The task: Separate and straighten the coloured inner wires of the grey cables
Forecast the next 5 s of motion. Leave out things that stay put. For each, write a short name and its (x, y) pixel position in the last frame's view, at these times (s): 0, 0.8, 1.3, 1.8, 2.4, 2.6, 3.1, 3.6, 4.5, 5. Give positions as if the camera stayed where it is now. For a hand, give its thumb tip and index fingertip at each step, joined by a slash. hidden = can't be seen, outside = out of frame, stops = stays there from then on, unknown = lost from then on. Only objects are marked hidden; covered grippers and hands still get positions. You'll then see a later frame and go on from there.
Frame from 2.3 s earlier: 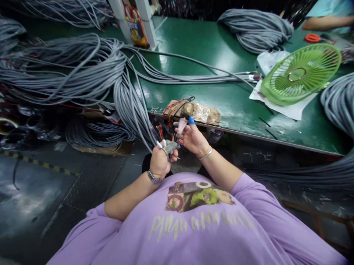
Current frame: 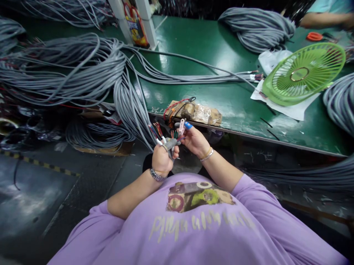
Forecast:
left hand: (176, 140)/(173, 144) (177, 140)/(175, 144) (175, 144)/(173, 148) (186, 156)/(182, 160) (179, 144)/(180, 147) (177, 141)/(178, 145) (177, 140)/(178, 145) (178, 146)/(178, 149) (185, 156)/(183, 163) (184, 153)/(182, 156)
right hand: (184, 122)/(180, 127) (187, 116)/(178, 122) (189, 121)/(177, 132) (179, 150)/(181, 149) (187, 123)/(181, 133) (183, 123)/(179, 131) (186, 117)/(179, 127) (188, 124)/(182, 138) (178, 147)/(178, 150) (181, 148)/(184, 148)

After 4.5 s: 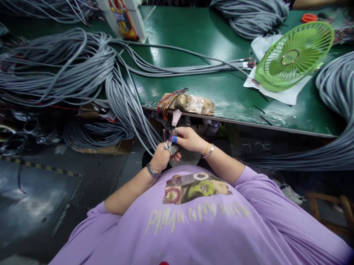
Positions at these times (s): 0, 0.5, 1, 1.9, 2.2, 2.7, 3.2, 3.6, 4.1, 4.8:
left hand: (181, 146)/(179, 153) (179, 143)/(177, 147) (169, 137)/(172, 142) (169, 139)/(170, 143) (168, 139)/(170, 144) (166, 139)/(168, 143) (173, 145)/(173, 152) (172, 145)/(172, 152) (171, 143)/(172, 149) (172, 131)/(172, 137)
right hand: (172, 138)/(173, 141) (176, 138)/(179, 138) (175, 135)/(178, 137) (168, 136)/(175, 139) (169, 136)/(176, 139) (181, 127)/(182, 134) (170, 138)/(174, 138) (171, 133)/(175, 137) (177, 123)/(180, 129) (180, 108)/(174, 120)

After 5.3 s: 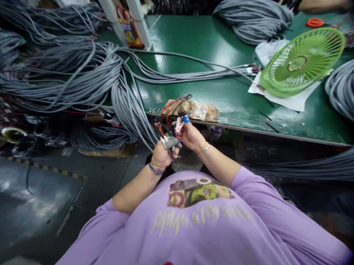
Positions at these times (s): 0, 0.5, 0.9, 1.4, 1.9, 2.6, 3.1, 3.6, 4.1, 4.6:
right hand: (186, 113)/(176, 125) (182, 120)/(176, 125) (183, 115)/(177, 124) (187, 115)/(176, 124) (184, 116)/(176, 125) (189, 116)/(178, 127) (184, 115)/(177, 124) stops

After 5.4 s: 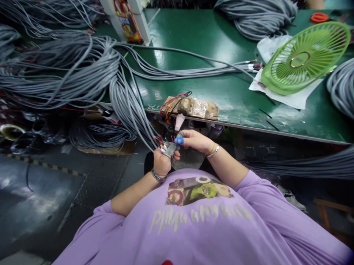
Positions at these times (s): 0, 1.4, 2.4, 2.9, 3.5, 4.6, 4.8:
left hand: (174, 144)/(176, 150) (178, 146)/(179, 152) (177, 149)/(177, 154) (178, 150)/(179, 154) (173, 146)/(174, 151) (175, 132)/(176, 138) (176, 133)/(176, 138)
right hand: (176, 142)/(179, 142) (180, 142)/(181, 142) (177, 147)/(179, 146) (190, 130)/(192, 132) (176, 142)/(177, 142) (182, 111)/(175, 122) (181, 111)/(173, 120)

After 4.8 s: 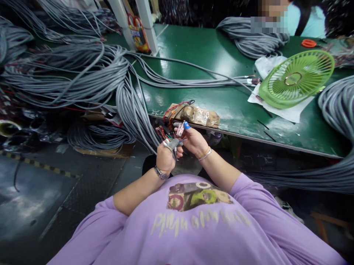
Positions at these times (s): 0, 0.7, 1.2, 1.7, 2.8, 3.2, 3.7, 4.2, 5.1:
left hand: (178, 139)/(178, 144) (178, 141)/(178, 145) (171, 144)/(172, 148) (173, 137)/(173, 142) (174, 147)/(173, 151) (181, 153)/(179, 158) (181, 151)/(179, 155) (176, 150)/(175, 153) (177, 140)/(178, 145)
right hand: (184, 118)/(175, 126) (186, 119)/(178, 126) (182, 124)/(178, 133) (186, 119)/(177, 129) (181, 138)/(179, 144) (175, 145)/(178, 146) (176, 148)/(179, 148) (177, 145)/(177, 146) (183, 121)/(178, 129)

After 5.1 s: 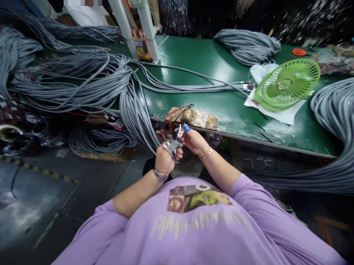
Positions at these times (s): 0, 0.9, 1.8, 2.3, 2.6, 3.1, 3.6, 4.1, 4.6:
bundle of grey cables with coloured inner wires: (136, 115) (137, 115) (136, 115) (136, 115) (137, 116) (134, 117) (132, 127) (133, 135) (134, 135)
left hand: (178, 141)/(179, 146) (177, 143)/(178, 147) (173, 142)/(174, 142) (177, 143)/(177, 144) (175, 144)/(176, 145) (169, 148)/(172, 152) (172, 155)/(173, 157) (177, 165)/(179, 156) (182, 173)/(182, 158)
right hand: (184, 123)/(178, 131) (191, 121)/(179, 130) (182, 125)/(179, 132) (184, 122)/(180, 128) (189, 123)/(181, 130) (187, 132)/(184, 138) (187, 143)/(183, 145) (189, 156)/(188, 153) (179, 168)/(180, 163)

